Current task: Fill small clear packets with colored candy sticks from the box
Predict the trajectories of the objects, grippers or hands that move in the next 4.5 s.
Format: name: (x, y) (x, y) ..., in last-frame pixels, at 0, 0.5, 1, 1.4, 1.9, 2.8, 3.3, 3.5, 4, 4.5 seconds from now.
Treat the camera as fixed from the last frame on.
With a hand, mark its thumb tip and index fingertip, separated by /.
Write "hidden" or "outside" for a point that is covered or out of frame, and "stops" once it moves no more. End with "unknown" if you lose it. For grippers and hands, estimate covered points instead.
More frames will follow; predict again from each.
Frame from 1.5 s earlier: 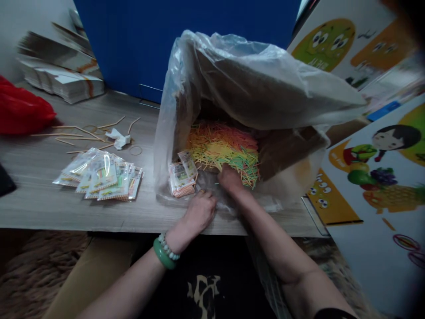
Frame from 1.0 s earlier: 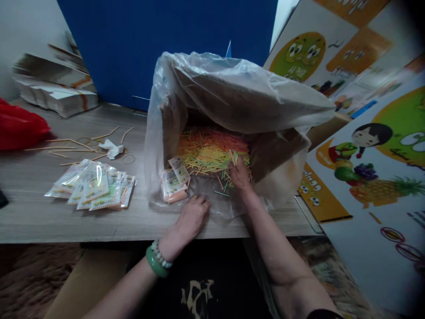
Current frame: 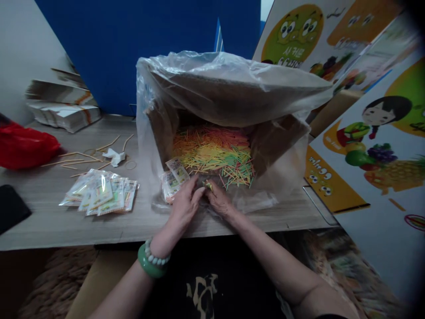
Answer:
small clear printed packet: (177, 171) (177, 172) (174, 168) (194, 183) (196, 186) (199, 192) (201, 200) (203, 202) (201, 199) (200, 201)
left hand: (203, 190)/(203, 179) (186, 177)/(182, 173) (178, 169)/(177, 167) (195, 180)/(187, 184) unknown
right hand: (203, 189)/(200, 188) (203, 192)/(202, 194) (205, 192)/(200, 191) (200, 181)/(194, 177) (203, 187)/(200, 189) (206, 165)/(206, 169) (211, 166)/(212, 169) (209, 169)/(211, 172) (215, 174)/(213, 177) (210, 177)/(208, 182)

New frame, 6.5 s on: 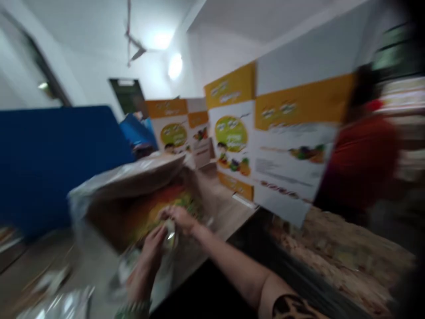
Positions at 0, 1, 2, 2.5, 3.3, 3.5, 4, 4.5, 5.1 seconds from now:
small clear printed packet: (170, 234) (153, 249) (140, 256) (141, 264) hidden hidden hidden hidden hidden
pile of filled candy packets: (56, 306) (56, 306) (56, 306) (56, 306) outside outside outside outside outside
right hand: (163, 209)/(160, 220) (153, 229)/(147, 237) (140, 259)/(143, 257) (139, 274)/(141, 270) outside outside outside outside outside

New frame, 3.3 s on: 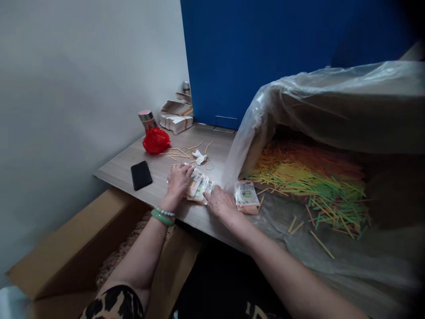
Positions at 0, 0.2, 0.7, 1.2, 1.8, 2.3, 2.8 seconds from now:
pile of filled candy packets: (196, 185) (193, 183) (187, 184) (187, 187) (188, 191) (188, 190) (193, 194)
right hand: (204, 193)/(208, 192) (198, 190)/(204, 191) (195, 191)/(206, 186) (196, 193)/(201, 188) (201, 200)/(201, 185) (200, 200)/(199, 179) (201, 209)/(202, 181)

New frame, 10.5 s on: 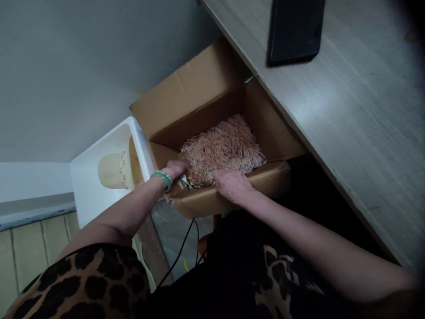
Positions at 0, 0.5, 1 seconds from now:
left hand: (188, 174)/(187, 172) (191, 174)/(189, 174) (183, 166)/(182, 166)

